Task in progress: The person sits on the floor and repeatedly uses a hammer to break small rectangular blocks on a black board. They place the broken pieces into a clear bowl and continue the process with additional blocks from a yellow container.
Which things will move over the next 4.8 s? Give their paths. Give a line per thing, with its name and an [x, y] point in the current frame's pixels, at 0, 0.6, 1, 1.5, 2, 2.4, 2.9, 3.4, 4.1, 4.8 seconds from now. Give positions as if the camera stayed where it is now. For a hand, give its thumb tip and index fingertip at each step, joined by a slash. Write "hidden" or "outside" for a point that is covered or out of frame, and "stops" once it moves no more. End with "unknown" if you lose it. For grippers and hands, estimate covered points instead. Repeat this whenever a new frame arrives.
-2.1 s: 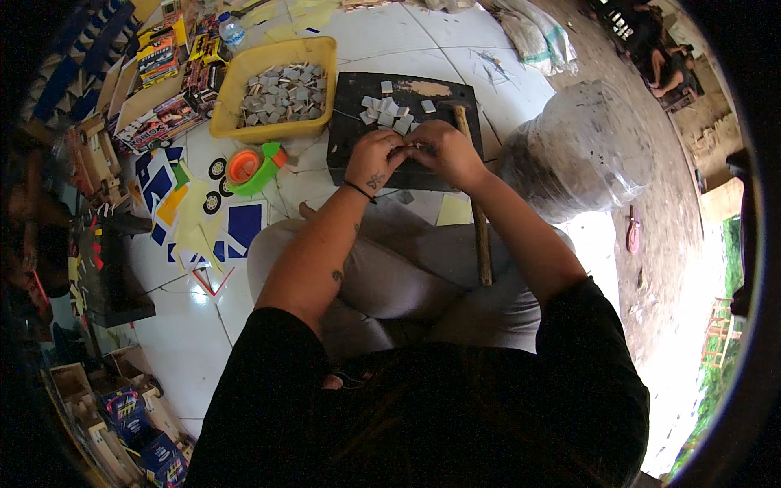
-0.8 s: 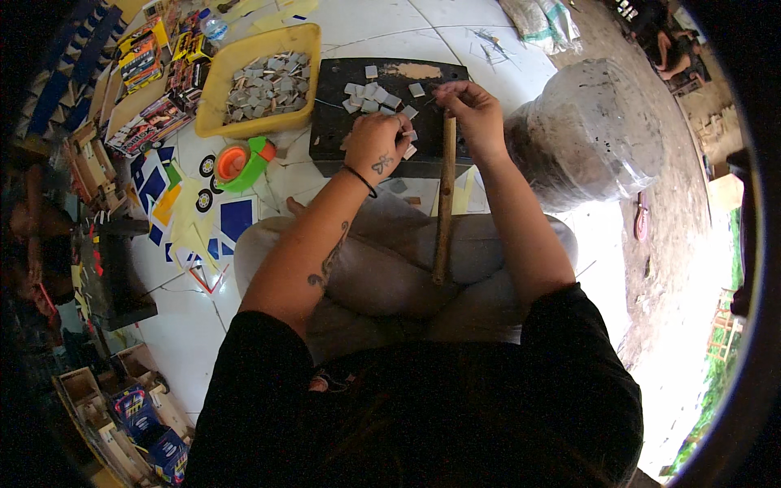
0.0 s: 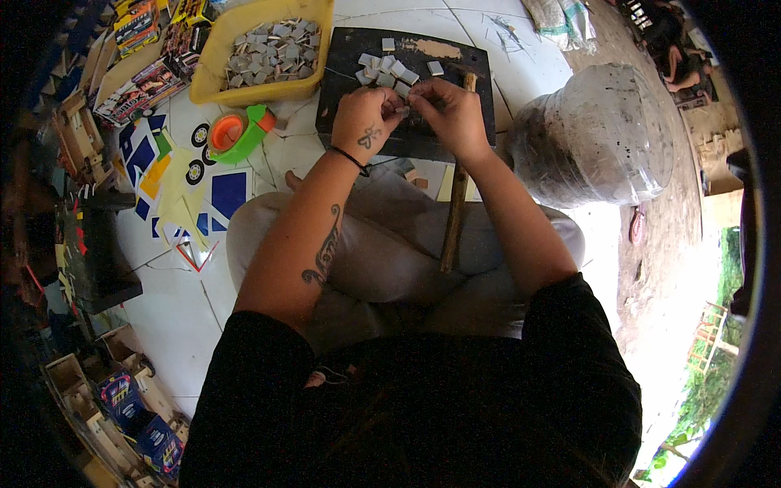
wooden-handled hammer: [460, 173] [460, 173] [460, 173] [488, 158] [478, 157] [476, 164] [477, 158] [498, 150] [464, 170] [464, 170]
small grey square block: [404, 110] [403, 110] [405, 107] [407, 109] [407, 107] [407, 106] [407, 107] [254, 64] hidden hidden
left hand: [402, 113]/[397, 108] [403, 113]/[397, 107] [406, 107]/[401, 105] [408, 104]/[402, 103] [407, 105]/[401, 103] [406, 105]/[401, 103] [406, 106]/[402, 106] [273, 50]/[263, 50] [403, 97]/[398, 84] [412, 111]/[404, 103]
right hand: [414, 100]/[415, 92] [410, 102]/[410, 94] [451, 154]/[470, 116] [501, 204]/[505, 167] [501, 221]/[503, 173] [501, 217]/[504, 168] [498, 208]/[501, 164] [498, 182]/[511, 139] [421, 80]/[432, 70] [427, 94]/[427, 92]

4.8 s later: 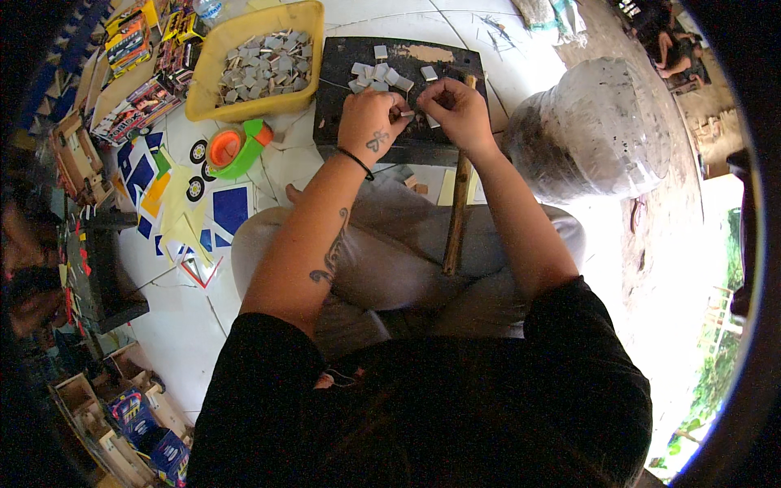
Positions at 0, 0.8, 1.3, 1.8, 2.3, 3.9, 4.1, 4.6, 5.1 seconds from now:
wooden-handled hammer: [463, 176] [463, 176] [488, 162] [489, 157] [479, 170] [464, 167] stops
small grey square block: [433, 121] [433, 121] [433, 121] [433, 121] [433, 121] [433, 121] [433, 121] [412, 119] [400, 116]
left hand: [408, 118]/[400, 110] [408, 113]/[404, 105] [412, 110]/[406, 110] [412, 109]/[406, 109] [412, 110]/[404, 109] [372, 99]/[363, 103] [408, 122]/[398, 112] [407, 123]/[402, 115] [402, 122]/[392, 119]
right hand: [422, 100]/[422, 98] [414, 105]/[418, 103] [478, 168]/[495, 149] [511, 219]/[514, 174] [504, 216]/[504, 174] [410, 103]/[422, 94] [427, 101]/[439, 101] [444, 100]/[442, 96] [406, 107]/[410, 106]

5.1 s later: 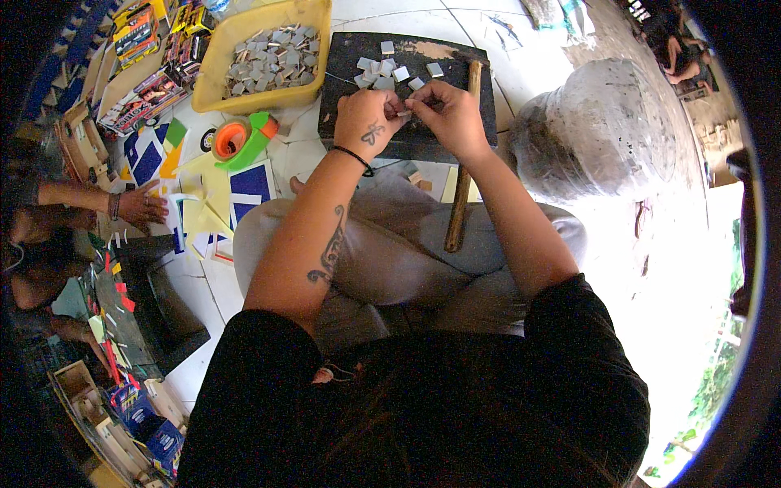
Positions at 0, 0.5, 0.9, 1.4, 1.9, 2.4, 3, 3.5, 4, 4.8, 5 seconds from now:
wooden-handled hammer: [466, 161] [466, 161] [466, 161] [494, 146] [485, 164] [489, 167] [496, 163] [488, 161] [492, 145] [459, 163] [459, 163]
left hand: [407, 118]/[397, 114] [408, 118]/[399, 113] [407, 114]/[399, 106] [411, 108]/[403, 106] [412, 107]/[403, 106] [411, 107]/[402, 108] [411, 109]/[401, 109] [409, 109]/[403, 108] [409, 114]/[401, 112] [277, 162]/[277, 142] [255, 231]/[248, 208]
right hand: [412, 103]/[416, 101] [412, 103]/[416, 100] [408, 103]/[414, 98] [482, 157]/[495, 137] [508, 223]/[512, 180] [512, 229]/[514, 184] [518, 225]/[523, 178] [510, 230]/[512, 183] [503, 206]/[508, 165] [485, 183]/[507, 148] [523, 174]/[535, 141]

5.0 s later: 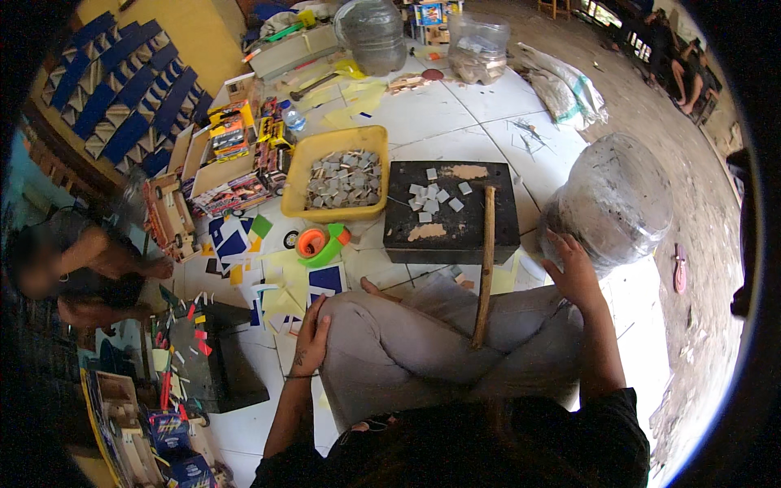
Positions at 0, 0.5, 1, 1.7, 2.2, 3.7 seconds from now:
wooden-handled hammer: [488, 262] [488, 262] [488, 262] [488, 262] [488, 262] [452, 227]
left hand: [330, 314]/[325, 296] [313, 320]/[320, 309] [330, 398]/[356, 395] [318, 376]/[342, 368] [322, 376]/[344, 370] [278, 421]/[251, 403]
right hand: [542, 263]/[550, 233] [523, 287]/[526, 263] [524, 288]/[526, 261] [481, 280]/[477, 259] [446, 269]/[452, 260] [422, 240]/[433, 224]

